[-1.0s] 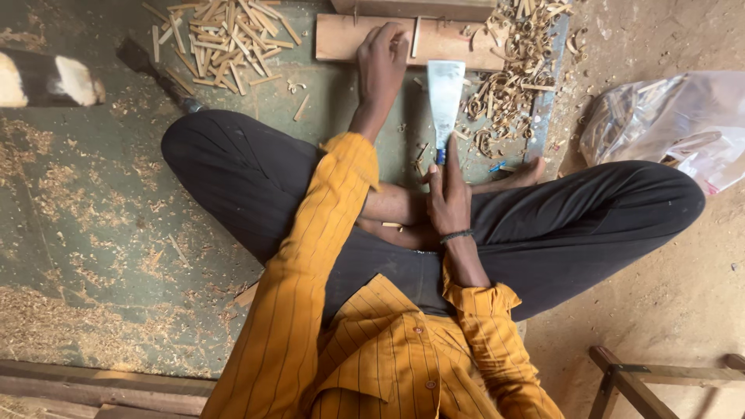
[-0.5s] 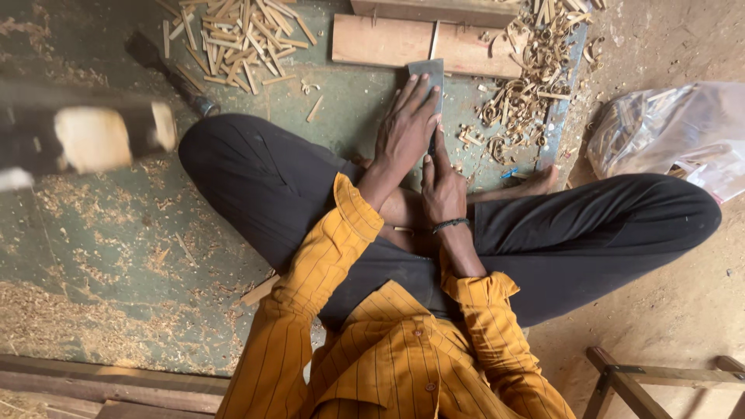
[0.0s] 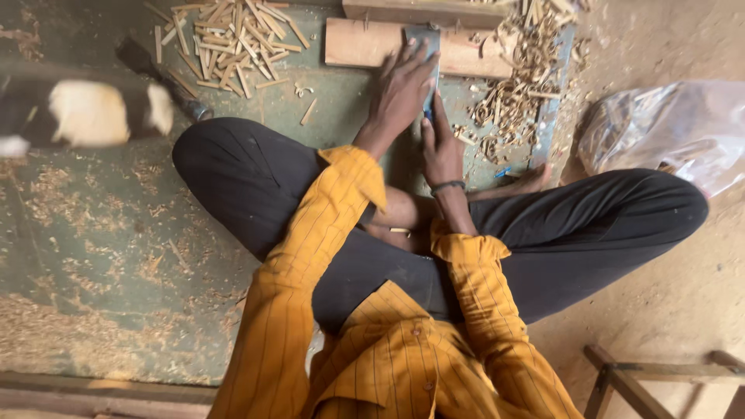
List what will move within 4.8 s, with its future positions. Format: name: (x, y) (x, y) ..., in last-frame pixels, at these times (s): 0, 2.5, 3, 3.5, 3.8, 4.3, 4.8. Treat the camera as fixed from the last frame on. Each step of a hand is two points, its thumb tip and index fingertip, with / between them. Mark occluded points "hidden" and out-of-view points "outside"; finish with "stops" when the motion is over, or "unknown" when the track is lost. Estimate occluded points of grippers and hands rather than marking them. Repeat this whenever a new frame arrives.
metal scraper with blue-banded wooden handle: (431, 84) (595, 106) (549, 95) (433, 123) (430, 129) (429, 127) (421, 88)
right hand: (425, 121)/(440, 90) (549, 147)/(553, 142) (518, 149)/(527, 126) (441, 160)/(431, 170) (435, 157)/(428, 172) (433, 155)/(426, 172) (427, 115)/(419, 136)

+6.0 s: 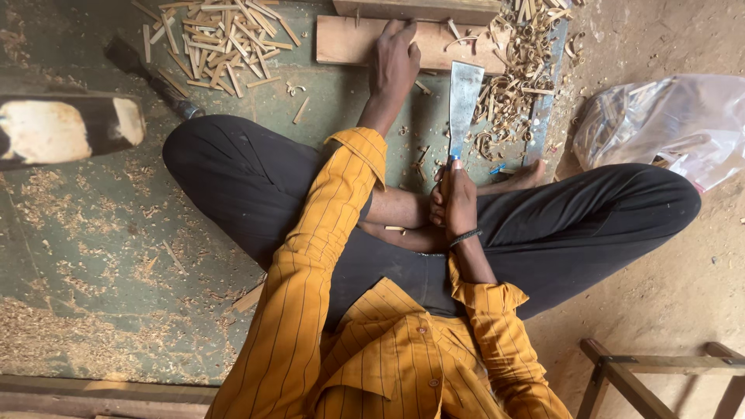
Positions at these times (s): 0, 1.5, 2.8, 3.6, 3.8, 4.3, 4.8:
metal scraper with blue-banded wooden handle: (460, 127) (416, 123) (495, 144) (562, 106) (652, 129) (644, 56) (603, 115)
left hand: (415, 41)/(415, 13) (419, 117)/(420, 97) (421, 43)/(412, 34) (267, 81)/(274, 64) (223, 11)/outside outside (499, 67)/(487, 65)
right hand: (460, 161)/(439, 179) (418, 154)/(415, 159) (465, 175)/(464, 190) (505, 150)/(507, 160) (591, 153)/(577, 164) (605, 81)/(600, 96) (609, 97)/(590, 108)

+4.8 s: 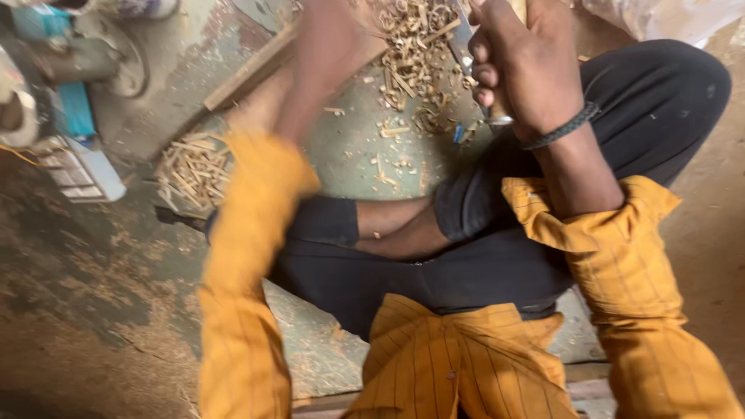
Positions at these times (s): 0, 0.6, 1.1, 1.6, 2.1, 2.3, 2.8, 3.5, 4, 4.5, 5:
metal scraper with blue-banded wooden handle: (495, 23) outside outside outside outside outside outside outside outside (397, 51) (395, 60)
left hand: (384, 24)/(379, 26) (456, 167)/(462, 156) (451, 144)/(454, 140) (406, 54)/(411, 37) outside outside outside (284, 14)/outside (298, 61)/(289, 73) (310, 63)/(291, 52) (315, 53)/(304, 42)
right hand: (483, 1)/(476, 25) outside/(466, 25) (473, 4)/(463, 31) outside/(476, 16) outside/(446, 3) outside outside outside/(451, 2) (439, 51)/(443, 8) (417, 116)/(417, 80) (414, 117)/(413, 79)

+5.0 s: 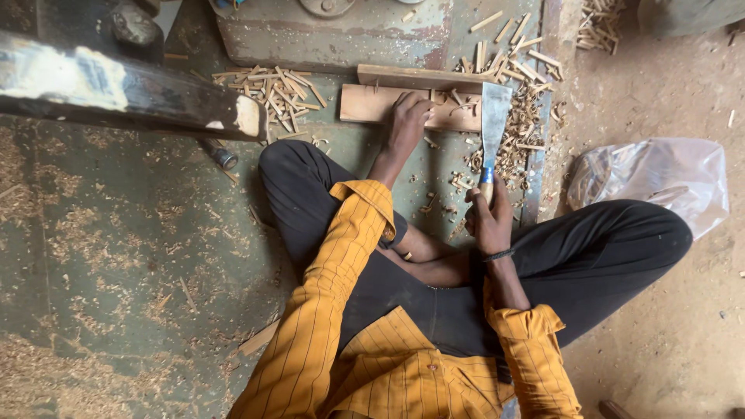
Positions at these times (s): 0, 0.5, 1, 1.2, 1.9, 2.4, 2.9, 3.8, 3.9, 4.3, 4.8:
metal scraper with blue-banded wooden handle: (489, 151) (433, 169) (425, 165) (428, 140) (425, 166) (424, 146) (483, 188) (441, 180) (431, 175) (425, 169) (425, 147)
left hand: (432, 111)/(436, 100) (419, 147)/(423, 127) (429, 166)/(430, 141) (429, 145)/(432, 121) (423, 154)/(420, 129) (425, 132)/(423, 107) (412, 116)/(411, 103) (416, 121)/(416, 110) (418, 144)/(419, 127) (429, 164)/(426, 138) (426, 132)/(427, 110)
right hand: (477, 192)/(488, 169) (433, 200)/(446, 171) (422, 197)/(435, 169) (422, 179)/(436, 151) (423, 195)/(434, 169) (420, 171)/(434, 148) (472, 216)/(460, 203) (436, 210)/(454, 183) (429, 206)/(444, 178) (424, 197)/(436, 169) (424, 171)/(436, 147)

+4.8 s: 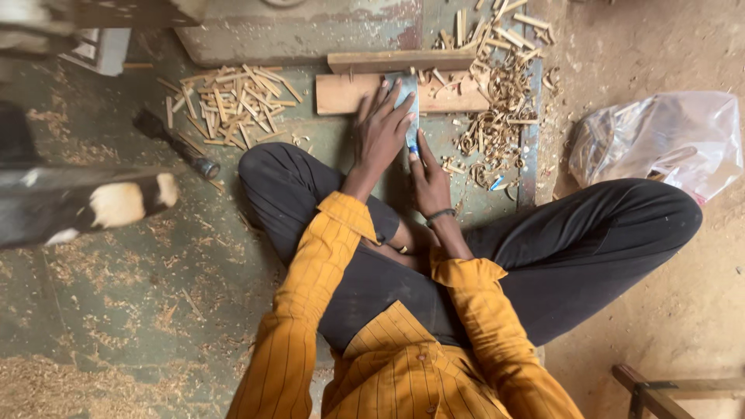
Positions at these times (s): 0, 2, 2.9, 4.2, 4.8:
metal scraper with blue-banded wooden handle: (411, 130) (581, 157) (465, 163) (442, 156) (446, 172)
right hand: (412, 156)/(422, 129) (555, 197)/(546, 178) (463, 199)/(478, 169) (445, 185)/(428, 178) (446, 201)/(433, 194)

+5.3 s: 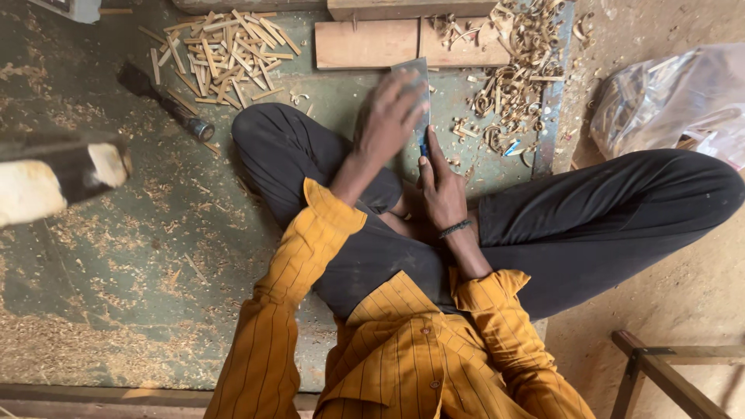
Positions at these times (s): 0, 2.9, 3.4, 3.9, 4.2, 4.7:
metal scraper with blue-banded wooden handle: (421, 126) (604, 108) (606, 108) (597, 109) (571, 108) (422, 127)
right hand: (423, 160)/(435, 126) (572, 147)/(557, 149) (574, 146)/(557, 149) (571, 145)/(554, 148) (537, 150)/(539, 144) (430, 158)/(426, 145)

